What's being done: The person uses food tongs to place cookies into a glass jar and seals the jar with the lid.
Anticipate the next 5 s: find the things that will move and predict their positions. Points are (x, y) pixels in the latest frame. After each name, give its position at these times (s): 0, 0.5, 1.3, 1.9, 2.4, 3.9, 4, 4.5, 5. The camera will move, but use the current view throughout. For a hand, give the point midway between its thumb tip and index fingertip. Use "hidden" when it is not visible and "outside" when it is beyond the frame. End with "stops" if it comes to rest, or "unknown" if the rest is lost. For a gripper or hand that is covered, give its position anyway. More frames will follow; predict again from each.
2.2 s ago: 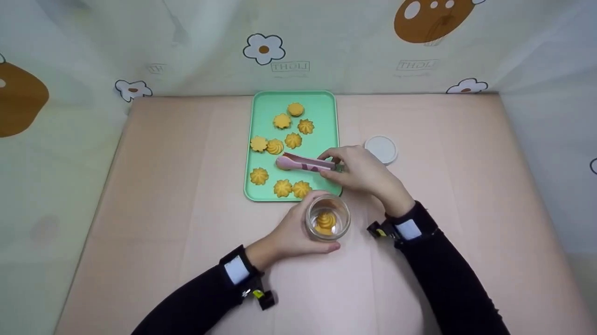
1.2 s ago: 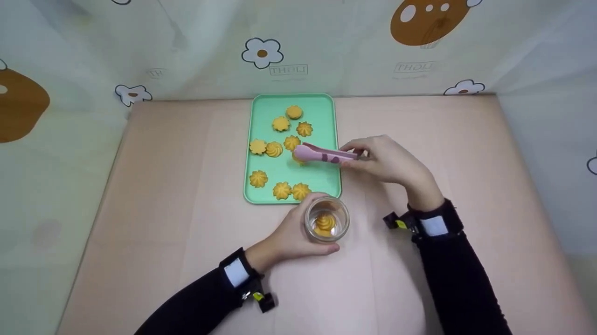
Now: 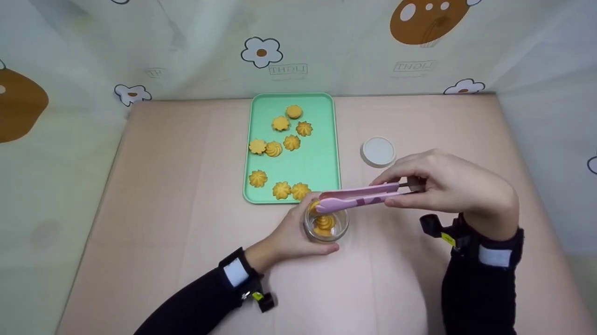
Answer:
pink food tongs: (362, 196) (359, 205) (361, 202) (347, 144) (313, 141) (312, 145) (312, 145) (327, 151) (337, 154)
yellow butter cookie: (317, 208) (318, 219) stops
yellow butter cookie: (291, 142) (291, 142) (291, 142) (291, 142) (291, 142) (292, 142) (293, 142) (307, 148) (316, 151)
right hand: (377, 200) (371, 209) (375, 206) (352, 152) (319, 149) (319, 152) (321, 152) (337, 158) (347, 161)

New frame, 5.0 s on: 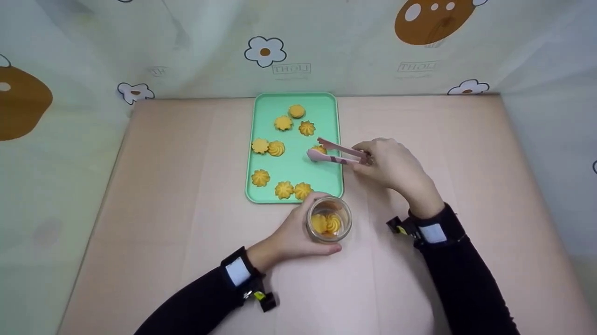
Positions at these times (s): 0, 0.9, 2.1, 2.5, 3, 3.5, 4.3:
yellow butter cookie: (319, 152) (319, 163) (315, 165) (315, 165) (315, 164) stops

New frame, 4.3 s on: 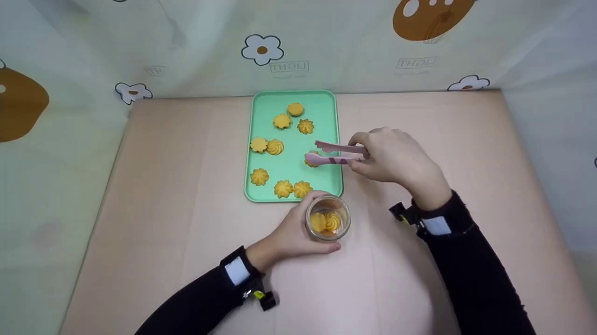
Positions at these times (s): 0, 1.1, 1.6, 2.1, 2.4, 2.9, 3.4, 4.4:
pink food tongs: (339, 154) (335, 159) (336, 159) (338, 158) (340, 157) (352, 155) (379, 197) (372, 207)
yellow butter cookie: (313, 159) (315, 162) (318, 161) (320, 159) (320, 158) (319, 154) (330, 199) (329, 223)
right hand: (349, 158) (345, 165) (347, 165) (349, 162) (351, 162) (364, 160) (390, 202) (379, 213)

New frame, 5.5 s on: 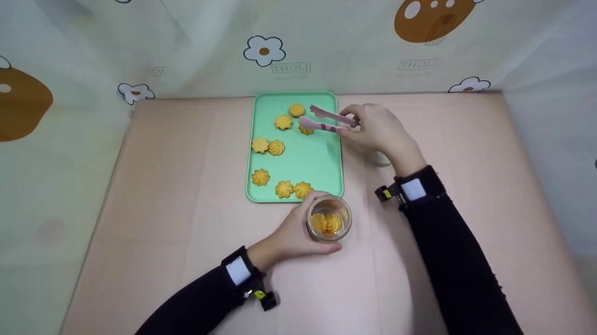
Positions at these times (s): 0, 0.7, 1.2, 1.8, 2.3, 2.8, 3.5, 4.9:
pink food tongs: (330, 122) (331, 136) (337, 144) (335, 142) (339, 142) (341, 139) (346, 139) (370, 213)
yellow butter cookie: (306, 128) (316, 137) (321, 143) (318, 141) (323, 141) (323, 143) (317, 143) (331, 219)
right hand: (337, 127) (338, 140) (345, 147) (344, 147) (350, 147) (351, 145) (354, 145) (378, 219)

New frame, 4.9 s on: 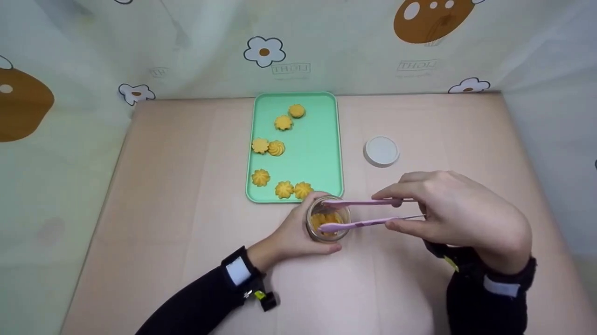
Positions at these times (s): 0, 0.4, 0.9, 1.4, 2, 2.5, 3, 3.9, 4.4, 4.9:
pink food tongs: (369, 213) (369, 211) (380, 201) (358, 109) (317, 107) (312, 116) (314, 120) (344, 128) (356, 158) (370, 194)
yellow butter cookie: (297, 111) (297, 111) (297, 111) (297, 111) (297, 111) (294, 111) (297, 115) (311, 118) (309, 153) (319, 199)
right hand: (377, 219) (378, 216) (392, 207) (362, 117) (323, 114) (317, 122) (320, 127) (353, 138) (370, 166) (387, 201)

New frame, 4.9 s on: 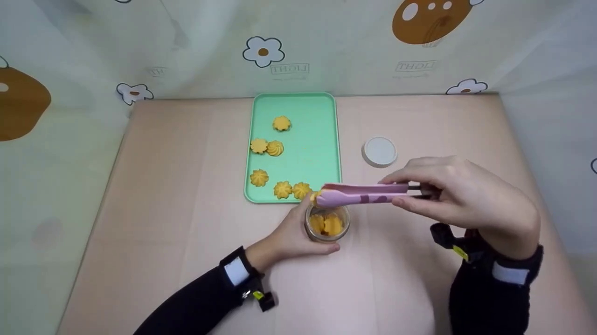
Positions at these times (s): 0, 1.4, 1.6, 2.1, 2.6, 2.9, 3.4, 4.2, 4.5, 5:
pink food tongs: (368, 194) (367, 217) (367, 217) (376, 190) (345, 163) (328, 175) (328, 172) (319, 168) (316, 168) (332, 158)
yellow butter cookie: (318, 198) (321, 223) (323, 226) hidden hidden hidden hidden hidden hidden hidden
yellow butter cookie: (301, 190) (301, 190) (301, 190) (301, 190) (301, 190) (301, 190) (297, 178) (297, 171) (296, 170) (311, 159)
right hand: (386, 200) (377, 223) (379, 222) (387, 197) (352, 171) (337, 179) (337, 176) (329, 173) (326, 174) (341, 164)

